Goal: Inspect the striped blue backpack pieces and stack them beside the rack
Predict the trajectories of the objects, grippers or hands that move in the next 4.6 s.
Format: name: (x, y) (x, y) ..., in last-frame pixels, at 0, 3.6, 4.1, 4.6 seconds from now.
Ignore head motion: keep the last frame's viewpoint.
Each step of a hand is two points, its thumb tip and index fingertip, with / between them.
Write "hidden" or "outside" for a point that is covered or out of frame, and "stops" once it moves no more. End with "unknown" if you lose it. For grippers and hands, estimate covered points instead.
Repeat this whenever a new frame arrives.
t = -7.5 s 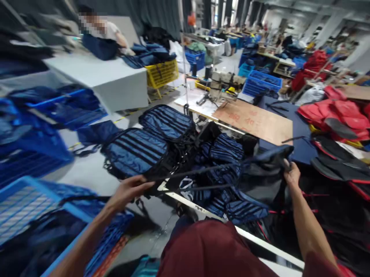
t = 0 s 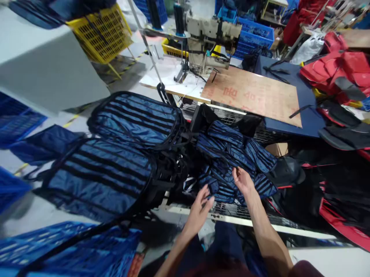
striped blue backpack piece: (223, 160) outside (263, 258) (243, 256)
right hand: (236, 167)/(239, 167) outside/(306, 266) outside/(280, 255) outside/(296, 263)

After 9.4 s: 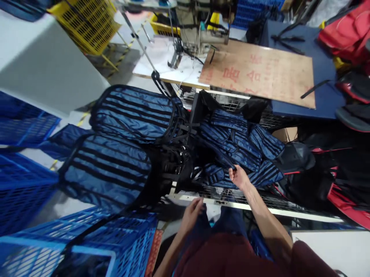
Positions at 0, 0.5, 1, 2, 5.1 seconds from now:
striped blue backpack piece: hidden (230, 216) (268, 239) (287, 211) outside
left hand: (203, 200)/(204, 200) (211, 176)/(214, 177) (250, 199)/(244, 184) unknown

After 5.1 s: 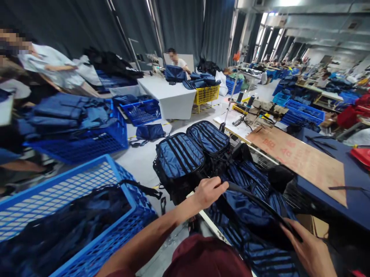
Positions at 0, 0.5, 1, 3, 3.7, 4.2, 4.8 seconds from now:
striped blue backpack piece: (254, 227) (242, 217) (236, 191) (178, 149) stops
striped blue backpack piece: hidden hidden hidden hidden (239, 199) (239, 197) (261, 217)
left hand: (219, 186)/(225, 185) (211, 177)/(211, 175) (187, 194)/(193, 186) (189, 158)/(184, 152) (240, 194)/(237, 195) (251, 238)/(256, 245) (251, 244)/(255, 252)

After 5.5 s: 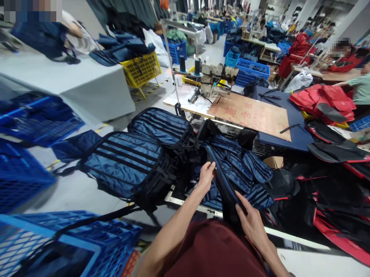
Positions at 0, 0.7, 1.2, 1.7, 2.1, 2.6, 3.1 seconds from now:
striped blue backpack piece: (227, 192) (227, 183) (284, 198) (246, 176) (229, 190) (236, 212) (219, 199)
right hand: (236, 203)/(233, 191) (236, 187)/(235, 197) (299, 182)/(290, 190) (242, 192)/(238, 188) (247, 193)/(243, 181) (247, 208)/(256, 206) (243, 188)/(245, 191)

